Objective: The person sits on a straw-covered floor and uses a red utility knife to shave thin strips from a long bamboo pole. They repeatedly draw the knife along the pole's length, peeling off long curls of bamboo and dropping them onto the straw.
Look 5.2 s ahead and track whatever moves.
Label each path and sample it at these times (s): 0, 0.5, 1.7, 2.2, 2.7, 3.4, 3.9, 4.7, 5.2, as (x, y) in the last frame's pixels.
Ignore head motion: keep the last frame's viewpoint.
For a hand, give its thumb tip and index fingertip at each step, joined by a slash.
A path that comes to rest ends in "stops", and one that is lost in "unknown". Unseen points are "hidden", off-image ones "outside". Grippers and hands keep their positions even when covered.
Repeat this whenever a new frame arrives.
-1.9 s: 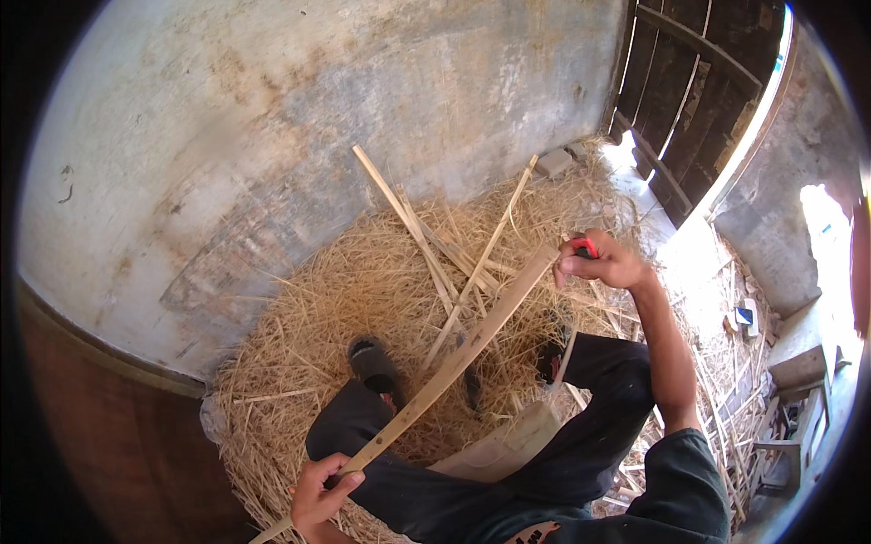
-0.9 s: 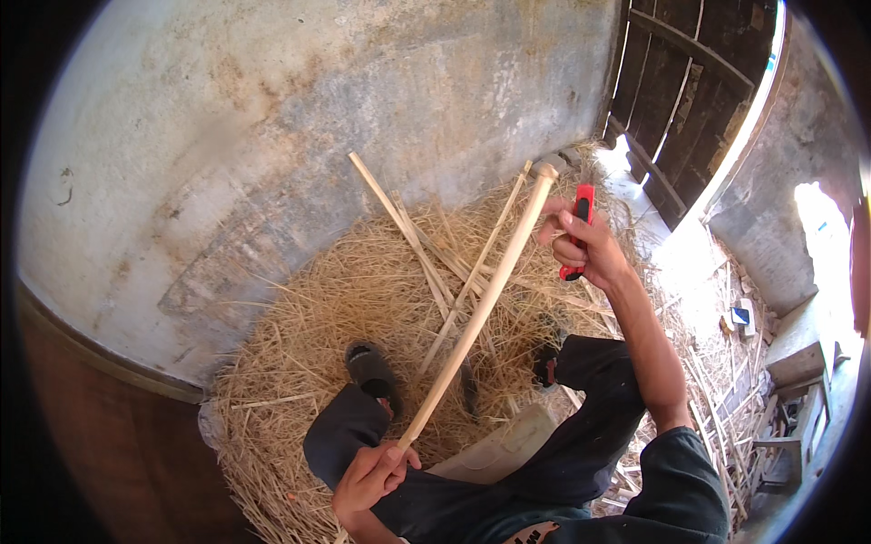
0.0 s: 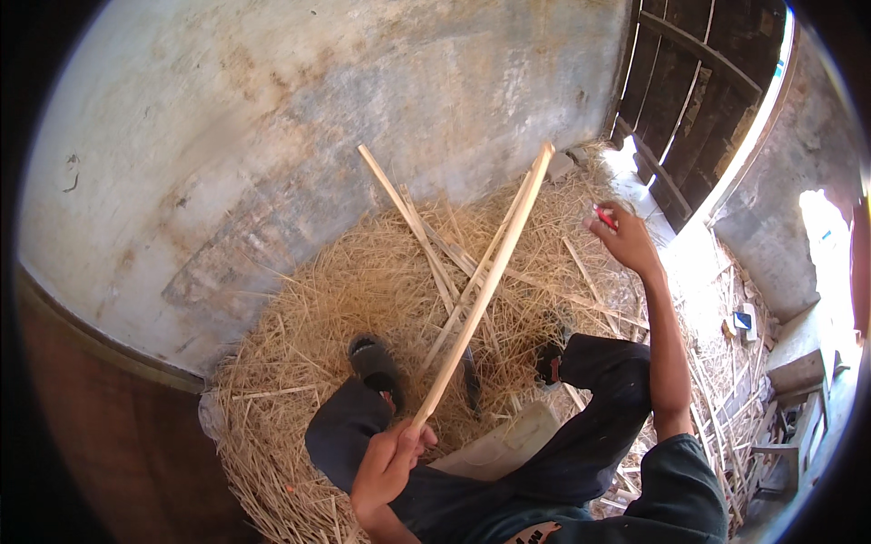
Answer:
long bamboo strip: (474, 321) (492, 301) (495, 309) (520, 344) (508, 332) (525, 324) (475, 310) (477, 349) (486, 316)
red utility knife: (606, 218) (510, 366) (515, 330) (599, 216) (588, 210) (597, 210) (599, 234) (589, 228) (598, 231)
left hand: (412, 422)/(431, 440) (451, 394)/(464, 410) (463, 401)/(454, 410) (462, 445)/(454, 452) (454, 438)/(445, 446) (481, 412)/(482, 397) (448, 403)/(438, 385) (428, 424)/(431, 406) (439, 402)/(460, 391)
right hand: (591, 220)/(601, 213) (498, 383)/(502, 349) (509, 337)/(513, 316) (587, 214)/(592, 204) (574, 210)/(580, 202) (603, 203)/(583, 206) (568, 240)/(555, 226) (564, 234)/(561, 242) (571, 223)/(561, 204)

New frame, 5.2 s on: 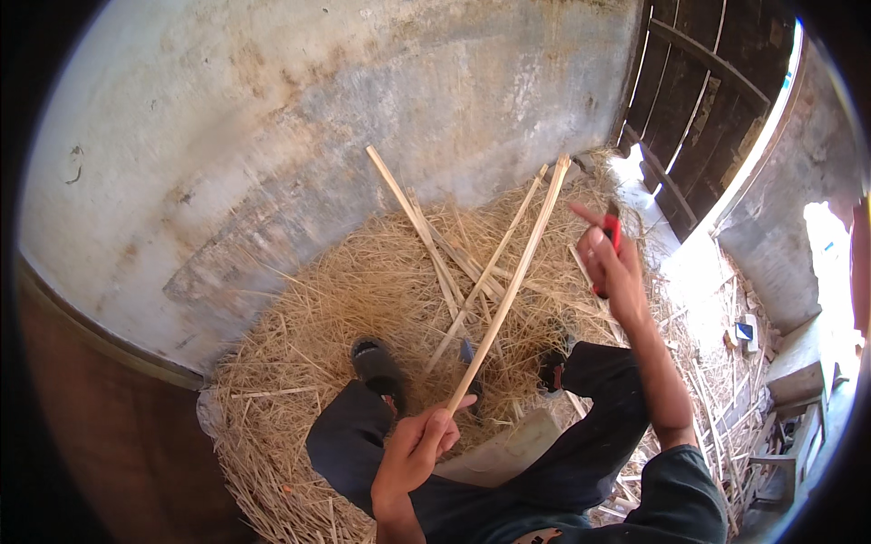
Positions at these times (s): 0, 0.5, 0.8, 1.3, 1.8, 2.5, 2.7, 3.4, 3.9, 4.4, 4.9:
long bamboo strip: (495, 324) (526, 326) (505, 313) (509, 300) (510, 298) (539, 328) (544, 329) (533, 344) (526, 354) (512, 311) (515, 307)
red utility knife: (610, 242) (585, 270) (572, 290) (498, 386) (501, 385) (607, 264) (610, 269) (613, 229) (611, 245) (515, 387) (508, 396)
left hand: (446, 410)/(466, 398) (465, 429)/(480, 425) (451, 418)/(460, 435) (463, 403)/(477, 425) (469, 403)/(476, 417) (474, 439)/(472, 456) (475, 442)/(475, 458) (467, 453)/(464, 470) (461, 454)/(457, 477) (464, 416)/(468, 442) (477, 416)/(478, 423)
right hand: (584, 233)/(573, 213) (555, 262)/(542, 271) (570, 302)/(556, 266) (492, 400)/(498, 368) (494, 398)/(502, 366) (590, 266)/(596, 252) (592, 274)/(600, 258) (601, 235)/(605, 226) (617, 218)/(596, 239) (504, 398)/(514, 372) (499, 411)/(505, 378)

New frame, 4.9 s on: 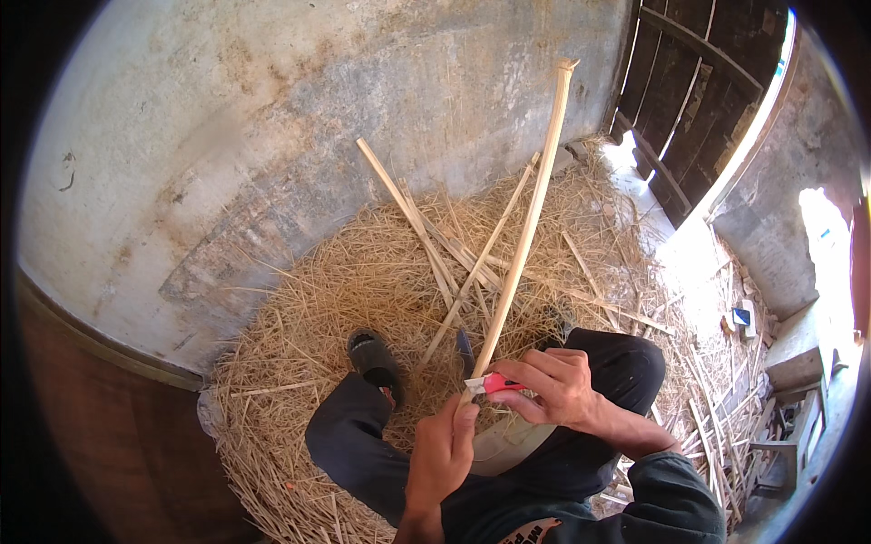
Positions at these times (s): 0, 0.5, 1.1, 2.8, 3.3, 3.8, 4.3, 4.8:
long bamboo strip: (506, 294) (503, 291) (485, 288) (505, 308) (503, 286) (502, 291) (496, 288) (473, 302)
red utility knife: (502, 384) (537, 363) (530, 357) (594, 261) (493, 383) (498, 369) (496, 363) (588, 249)
left hand: (471, 404)/(473, 412) (472, 398)/(468, 413) (458, 393)/(457, 410) (467, 414)/(458, 426) (473, 390)/(460, 401) (471, 389)/(458, 402) (464, 391)/(449, 403) (451, 402)/(443, 418)
right hand: (493, 398)/(498, 365) (544, 340)/(512, 348) (532, 346)/(508, 339) (581, 272)/(579, 259) (487, 396)/(491, 366) (492, 382)/(498, 355) (492, 373)/(494, 346) (582, 255)/(579, 247)

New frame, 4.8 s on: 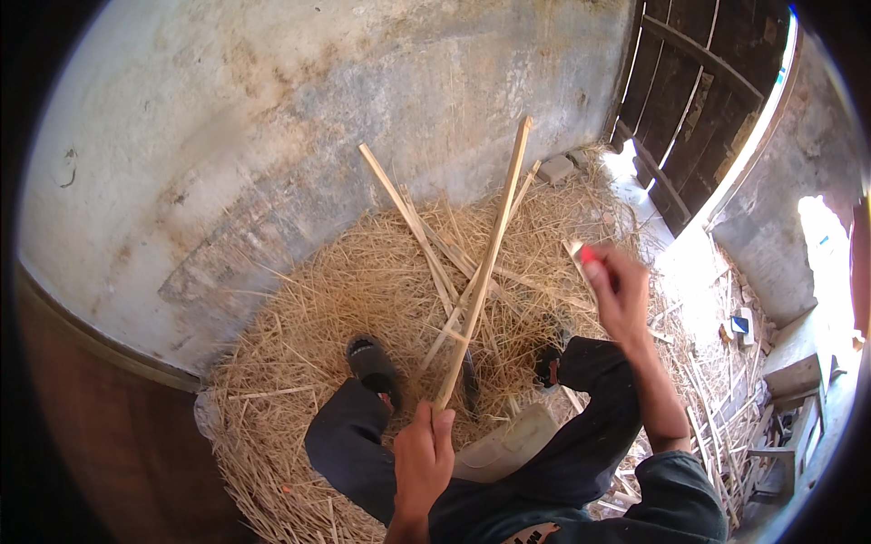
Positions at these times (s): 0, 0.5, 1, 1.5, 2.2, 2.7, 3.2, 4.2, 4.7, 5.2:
long bamboo strip: (475, 310) (502, 301) (522, 321) (517, 328) (515, 345) (493, 314) (495, 301) (498, 309) (510, 344) (504, 339)
red utility knife: (589, 258) (516, 360) (567, 301) (575, 269) (600, 209) (572, 273) (501, 373) (520, 323) (580, 213) (570, 210)
left hand: (451, 409)/(443, 424) (475, 400)/(460, 412) (482, 427)/(464, 435) (471, 437)/(456, 445) (466, 448)/(449, 455) (452, 421)/(458, 442) (463, 399)/(468, 418) (469, 415)/(464, 427) (469, 445)/(462, 456) (455, 438)/(454, 456)
right hand: (584, 264)/(580, 256) (505, 370)/(512, 348) (548, 312)/(557, 288) (560, 276)/(567, 260) (598, 210)/(590, 215) (577, 269)/(560, 281) (494, 388)/(498, 363) (514, 333)/(517, 313) (570, 213)/(575, 204) (572, 208)/(564, 215)

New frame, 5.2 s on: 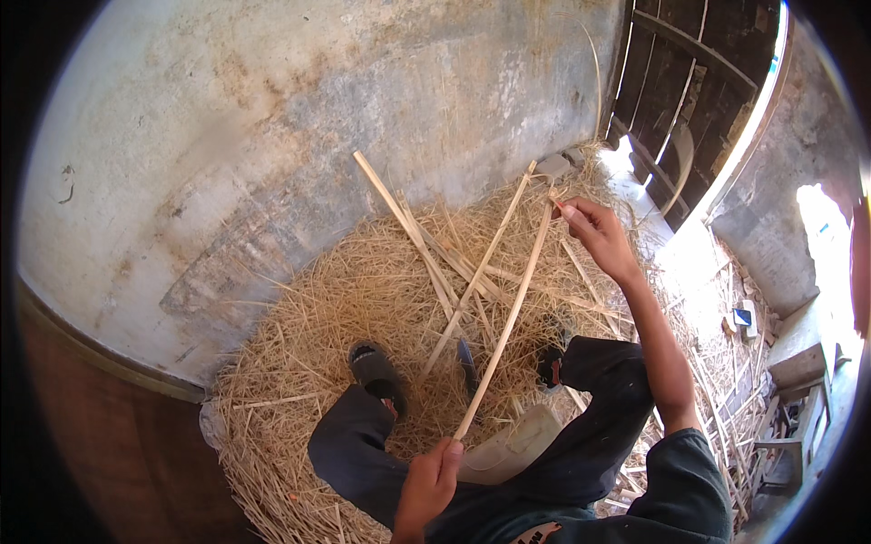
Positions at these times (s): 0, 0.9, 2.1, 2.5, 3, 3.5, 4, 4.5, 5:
long bamboo strip: (502, 343) (497, 332) (527, 336) (513, 337) (487, 346) (467, 373) (485, 376) (415, 354) (435, 304)
red utility knife: (563, 211) (577, 237) (595, 210) (582, 211) (586, 216) (590, 244) (607, 246) (578, 222) (524, 293)
left hand: (456, 443)/(455, 461) (449, 423)/(476, 445) (472, 440)/(471, 469) (466, 435)/(471, 469) (451, 452)/(447, 442) (398, 466)/(406, 456) (401, 468)/(415, 457) (383, 441)/(389, 445) (425, 393)/(446, 410)
right hand: (565, 209)/(558, 216) (565, 225)/(546, 225) (580, 196)/(563, 171) (560, 197)/(546, 200) (560, 219)/(561, 223) (566, 264)/(564, 274) (589, 260)/(582, 277) (557, 228)/(555, 216) (517, 305)/(516, 289)

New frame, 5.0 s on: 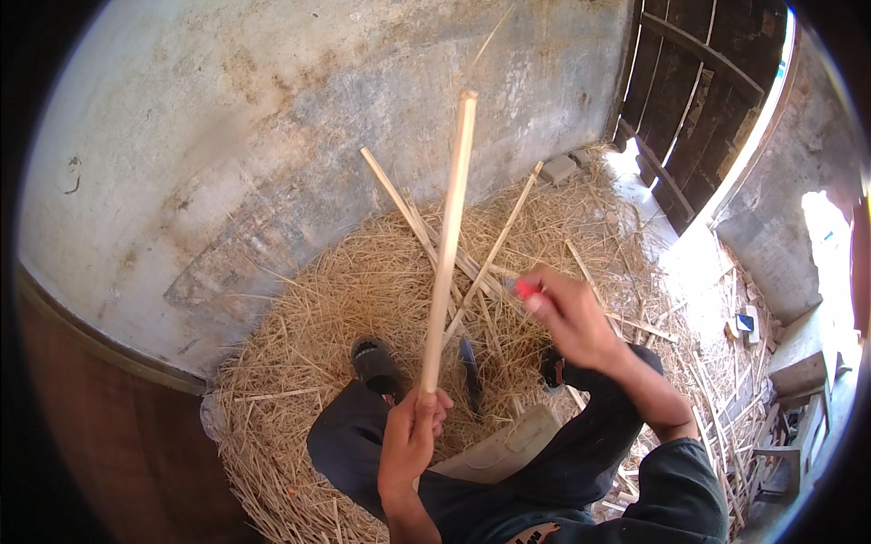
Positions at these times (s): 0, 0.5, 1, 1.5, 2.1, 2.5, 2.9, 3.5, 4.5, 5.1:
long bamboo strip: (440, 299) (482, 288) (478, 290) (483, 288) (514, 338) (493, 330) (496, 303) (498, 300) (516, 349) (511, 344)
red utility knife: (528, 291) (485, 367) (479, 381) (481, 376) (581, 235) (554, 300) (493, 386) (497, 374) (586, 228) (587, 247)
left hand: (426, 387)/(446, 405) (460, 385)/(471, 390) (481, 389)/(470, 388) (469, 378)/(473, 396) (475, 436)/(470, 447) (463, 429)/(462, 440) (473, 404)/(467, 414) (473, 400)/(473, 409) (472, 450)/(468, 463) (451, 438)/(468, 453)
right hand: (521, 303)/(519, 286) (482, 384)/(484, 352) (477, 393)/(478, 364) (482, 385)/(482, 357) (571, 240)/(575, 229) (543, 311)/(542, 291) (489, 399)/(492, 371) (493, 387)/(499, 361) (574, 233)/(580, 222) (590, 234)/(570, 249)

